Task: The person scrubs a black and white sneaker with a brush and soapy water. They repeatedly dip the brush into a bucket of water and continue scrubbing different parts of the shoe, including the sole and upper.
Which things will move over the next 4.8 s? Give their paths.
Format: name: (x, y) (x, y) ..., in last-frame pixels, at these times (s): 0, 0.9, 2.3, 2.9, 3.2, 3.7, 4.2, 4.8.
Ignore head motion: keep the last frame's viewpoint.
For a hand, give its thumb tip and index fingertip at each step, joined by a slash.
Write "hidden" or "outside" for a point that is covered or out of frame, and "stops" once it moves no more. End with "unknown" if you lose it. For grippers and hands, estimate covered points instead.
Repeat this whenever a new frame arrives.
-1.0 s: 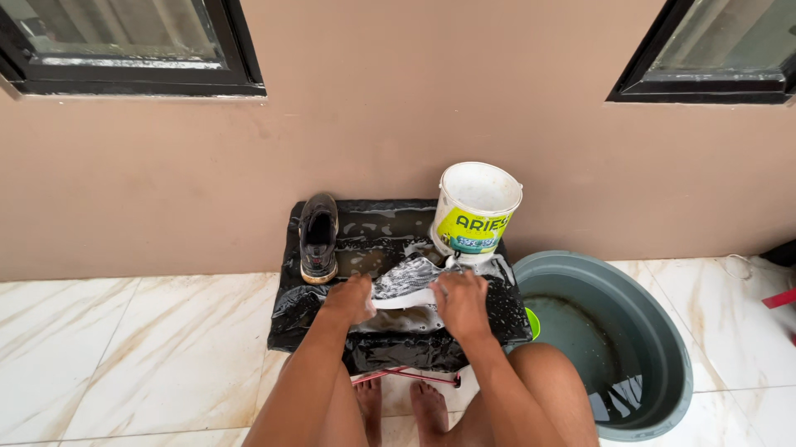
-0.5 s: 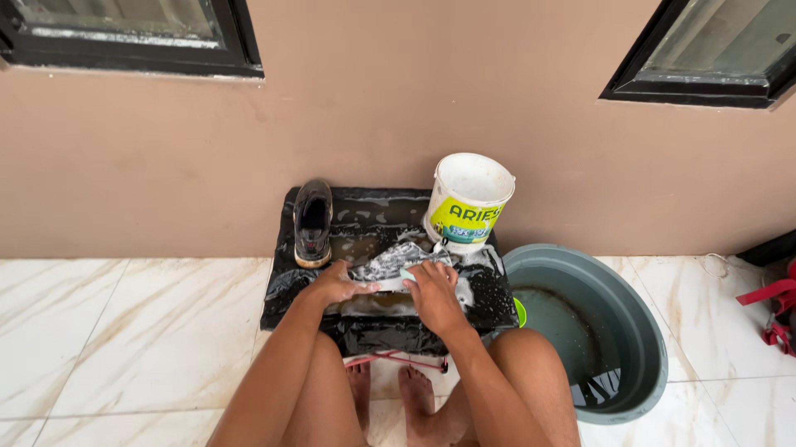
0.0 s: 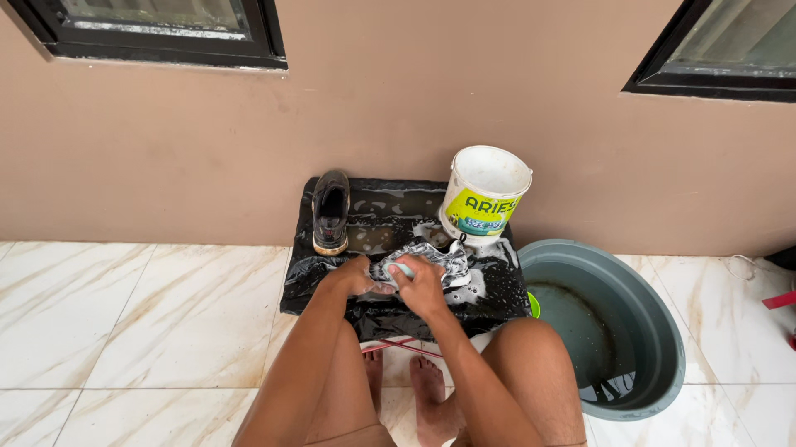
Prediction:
light teal scrub brush: (400, 271) (459, 260) (456, 265) (432, 270) (424, 276) (425, 292) (443, 273) (445, 237)
left hand: (392, 289)/(366, 259) (391, 282)/(364, 259) (387, 280)/(361, 257) (414, 236)/(395, 203) (405, 224)/(404, 213) (408, 228)/(413, 215) (396, 223)/(406, 216) (402, 225)/(421, 224)
right hand: (389, 267)/(392, 270) (455, 254)/(452, 257) (450, 255)/(450, 262) (442, 252)/(435, 267) (441, 262)/(434, 283) (446, 281)/(435, 298) (444, 253)/(438, 274) (434, 220)/(441, 240)

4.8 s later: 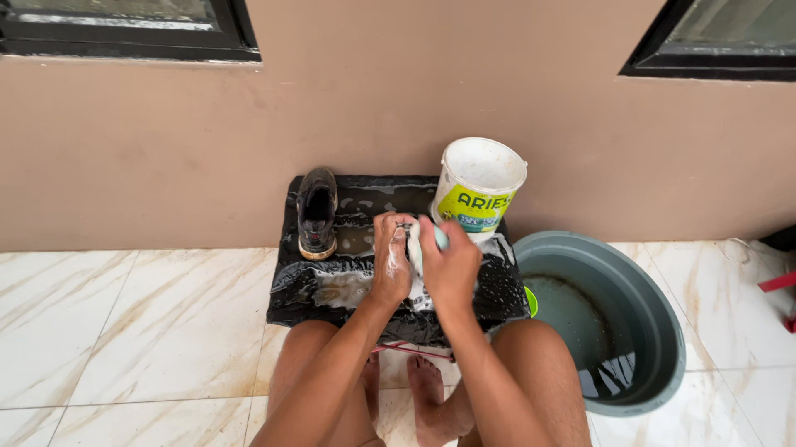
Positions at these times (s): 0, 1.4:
left hand: (391, 227)/(411, 225) (410, 229)/(422, 225)

